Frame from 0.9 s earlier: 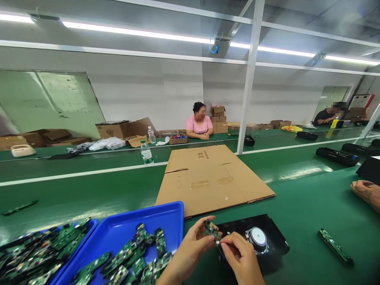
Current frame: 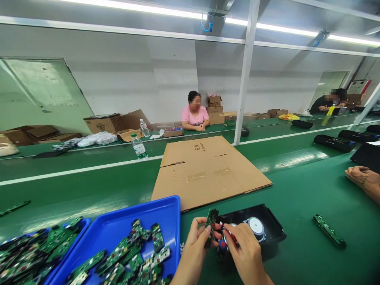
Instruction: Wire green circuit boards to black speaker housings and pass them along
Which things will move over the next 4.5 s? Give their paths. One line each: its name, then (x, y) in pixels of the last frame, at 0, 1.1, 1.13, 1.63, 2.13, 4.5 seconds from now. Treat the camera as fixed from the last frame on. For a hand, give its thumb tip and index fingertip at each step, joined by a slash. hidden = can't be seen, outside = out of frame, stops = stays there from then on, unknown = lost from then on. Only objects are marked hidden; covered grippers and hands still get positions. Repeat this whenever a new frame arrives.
green circuit board: (211, 224) (216, 228) (216, 228) (219, 230) (219, 230) (231, 223)
left hand: (212, 223)/(209, 223) (221, 236)/(217, 228) (221, 237)/(217, 227) (218, 235)/(220, 225) (219, 239)/(220, 225) (232, 222)/(231, 212)
right hand: (227, 232)/(221, 227) (226, 234)/(222, 240) (226, 233)/(222, 240) (226, 235)/(222, 241) (224, 236)/(220, 240) (242, 224)/(240, 226)

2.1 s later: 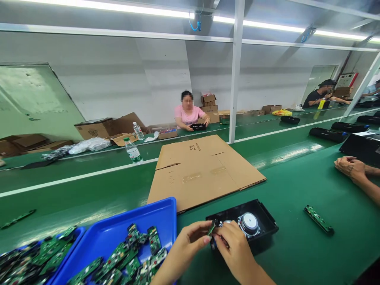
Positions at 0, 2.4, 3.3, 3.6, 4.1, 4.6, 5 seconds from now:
green circuit board: (212, 229) (225, 221) (229, 225) (228, 225) (226, 224) (224, 222) (223, 221)
left hand: (212, 237)/(213, 224) (226, 220)/(225, 211) (229, 225)/(231, 215) (229, 225)/(230, 218) unknown
right hand: (217, 234)/(213, 239) (236, 221)/(234, 223) (235, 216)/(235, 225) (234, 217)/(233, 226) (234, 218)/(233, 227) (236, 216)/(234, 225) (241, 212)/(241, 215)

